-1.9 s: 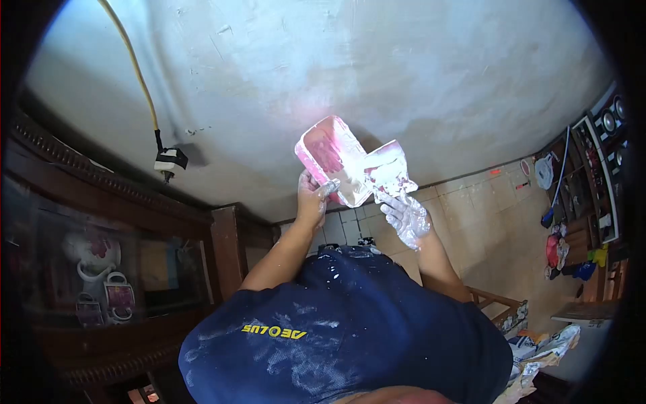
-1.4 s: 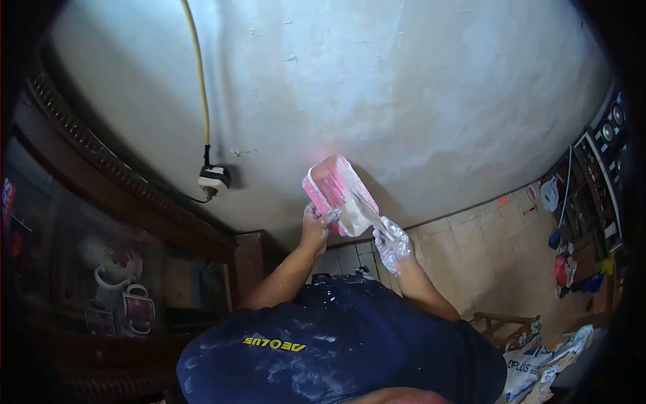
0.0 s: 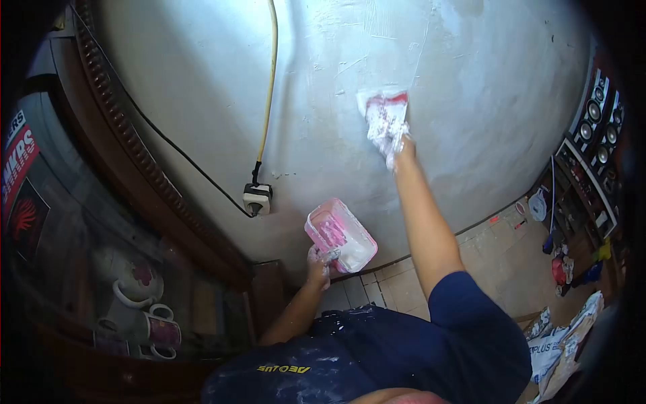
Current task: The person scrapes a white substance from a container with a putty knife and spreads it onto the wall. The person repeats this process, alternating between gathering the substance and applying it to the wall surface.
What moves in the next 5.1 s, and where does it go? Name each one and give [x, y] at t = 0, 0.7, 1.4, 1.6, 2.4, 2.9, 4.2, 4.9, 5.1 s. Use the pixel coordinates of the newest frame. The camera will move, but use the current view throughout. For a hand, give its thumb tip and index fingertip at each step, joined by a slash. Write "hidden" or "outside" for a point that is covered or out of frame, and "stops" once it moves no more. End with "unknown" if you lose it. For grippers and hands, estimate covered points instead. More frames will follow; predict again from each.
pink plastic container: [341, 235] [339, 245] [326, 240] [325, 236] [321, 230] [321, 225] [327, 236] [320, 229] [324, 224]
red putty knife: [386, 113] [373, 148] [366, 154] [382, 86] [373, 190] [334, 235] [351, 232] [371, 235] [367, 226]
left hand: [334, 252]/[325, 241] [329, 261]/[324, 250] [311, 255]/[312, 242] [308, 253]/[308, 240] [306, 246]/[303, 231] [317, 246]/[310, 232] [326, 255]/[315, 238] [319, 244]/[308, 232] [324, 240]/[312, 228]
right hand: [392, 129]/[392, 122] [381, 159]/[382, 152] [374, 166]/[374, 161] [399, 100]/[395, 96] [389, 195]/[391, 185] [352, 246]/[349, 234] [351, 239]/[353, 226] [386, 248]/[377, 252] [395, 239]/[377, 236]

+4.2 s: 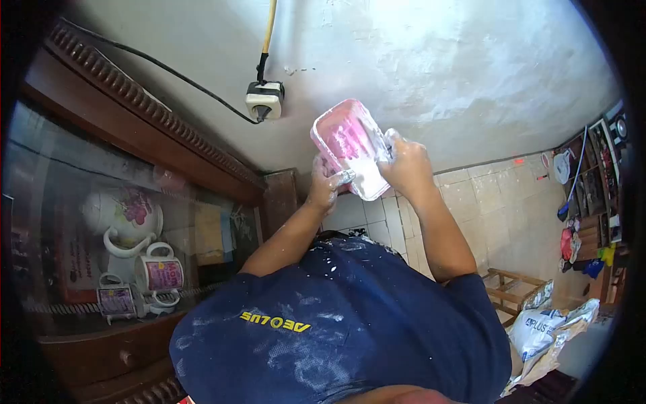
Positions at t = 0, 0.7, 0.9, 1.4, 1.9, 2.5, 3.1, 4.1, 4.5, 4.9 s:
pink plastic container: [352, 147] [344, 137] [348, 132] [356, 117] [359, 133] [356, 145] [356, 143] [346, 141] [349, 142] [349, 145]
red putty knife: [385, 147] [405, 152] [402, 140] [395, 108] [416, 1] [425, 18] outside [442, 65] outside [425, 65]
left hand: [349, 172]/[336, 149] [342, 157]/[328, 141] [348, 153]/[333, 137] [355, 138]/[343, 127] [350, 150]/[343, 140] [342, 164]/[338, 151] [342, 163]/[340, 151] [332, 160]/[326, 147] [333, 160]/[330, 149] [334, 165]/[329, 151]
right hand: [384, 156]/[388, 139] [422, 171]/[410, 173] [434, 163]/[413, 154] [423, 124]/[419, 108] [430, 21]/[432, 14] [436, 42]/[431, 37] outside [459, 83]/[452, 76] outside [434, 83]/[430, 76]

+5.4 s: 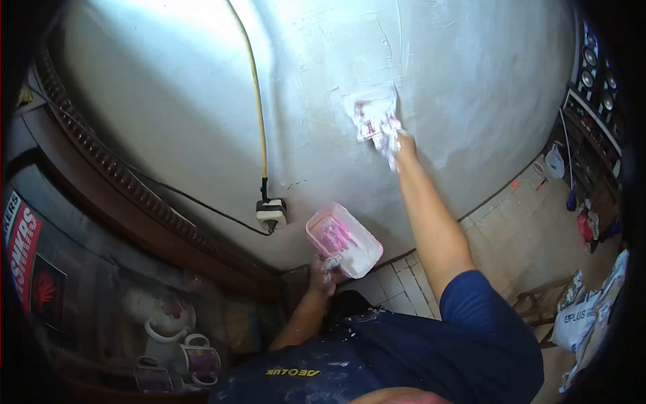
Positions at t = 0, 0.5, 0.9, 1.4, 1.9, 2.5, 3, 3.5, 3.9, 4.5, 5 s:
red putty knife: [372, 112] [383, 80] [391, 101] [393, 138] [397, 171] [408, 152] [358, 231] [363, 243] [374, 222] [382, 126] [399, 117]
right hand: [385, 125]/[381, 125] [395, 90]/[388, 87] [409, 117]/[402, 112] [409, 153]/[405, 150] [408, 183]/[406, 179] [422, 167]/[407, 161] [372, 253]/[371, 234] [377, 250]/[374, 241] [392, 226]/[420, 203] [399, 134]/[398, 130] [414, 133]/[411, 125]

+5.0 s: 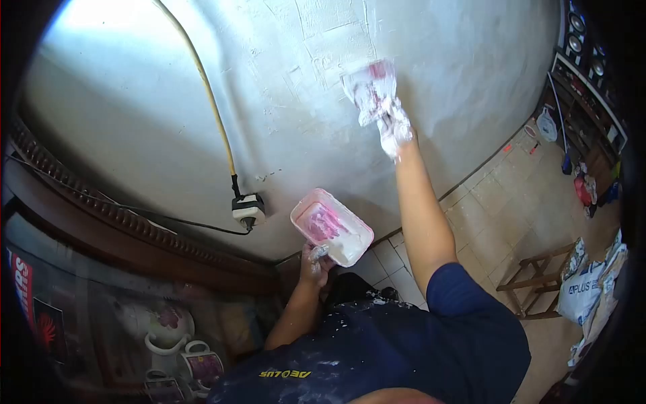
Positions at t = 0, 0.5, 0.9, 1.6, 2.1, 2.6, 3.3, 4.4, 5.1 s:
red putty knife: [371, 91] [383, 123] [370, 133] [370, 140] [340, 8] [370, 85] [377, 133] outside outside
right hand: [390, 107]/[386, 98] [400, 137]/[394, 131] [385, 139]/[383, 135] [385, 153]/[382, 149] [370, 15]/[364, 13] [398, 95]/[391, 89] [404, 137]/[395, 134] outside [410, 5]/[402, 3]

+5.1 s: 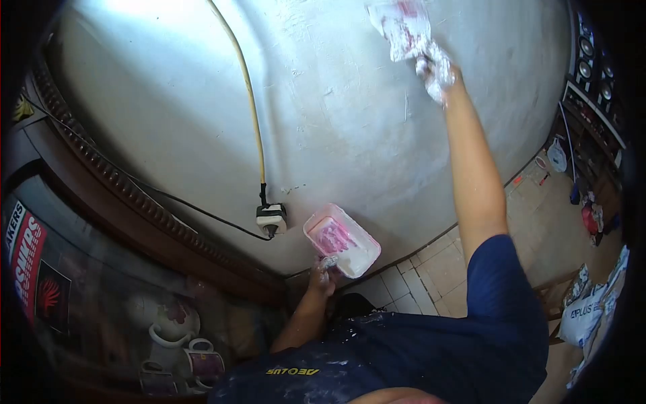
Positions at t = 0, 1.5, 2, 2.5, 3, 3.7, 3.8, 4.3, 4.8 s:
pink plastic container: [341, 240] [357, 225] [360, 226] [362, 231] [355, 227] [351, 228] [354, 229] [348, 226] [357, 229]
red putty knife: [402, 28] [397, 260] [423, 243] [412, 235] [438, 239] [415, 224] [405, 229] [398, 278] [414, 233]
left hand: [331, 258]/[329, 249] [350, 241]/[349, 235] [358, 245]/[346, 234] [362, 249]/[351, 238] [355, 241]/[350, 235] [354, 242]/[351, 236] [356, 241]/[354, 236] [345, 237]/[347, 233] [358, 242]/[355, 236]
right hand: [426, 46]/[420, 44] [412, 255]/[406, 244] [436, 230]/[430, 228] [420, 231]/[422, 225] [434, 241]/[427, 250] [426, 237]/[426, 228] [412, 243]/[409, 234] [414, 286]/[407, 282] [432, 237]/[431, 228]

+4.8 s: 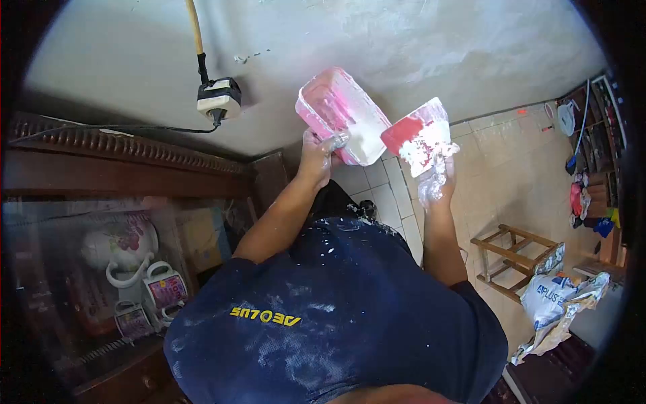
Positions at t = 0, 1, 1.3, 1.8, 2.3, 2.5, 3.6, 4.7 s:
pink plastic container: [342, 115] [356, 136] [349, 134] [347, 135] [337, 130] [344, 126] [329, 136] [332, 144]
red putty knife: [420, 137] [385, 176] [385, 174] [390, 178] [393, 149] [416, 120] outside [404, 12]
left hand: [342, 135]/[337, 124] [359, 160]/[338, 131] [348, 154]/[330, 137] [347, 151]/[330, 140] [337, 144]/[329, 133] [336, 140]/[328, 129] [319, 152]/[312, 141] [320, 160]/[313, 150]
right hand: [443, 152]/[443, 138] [394, 153]/[401, 151] [392, 159]/[388, 161] [398, 165]/[394, 162] [420, 165]/[410, 154] [447, 150]/[427, 128] [426, 10]/[433, 2] [418, 31]/[413, 21]

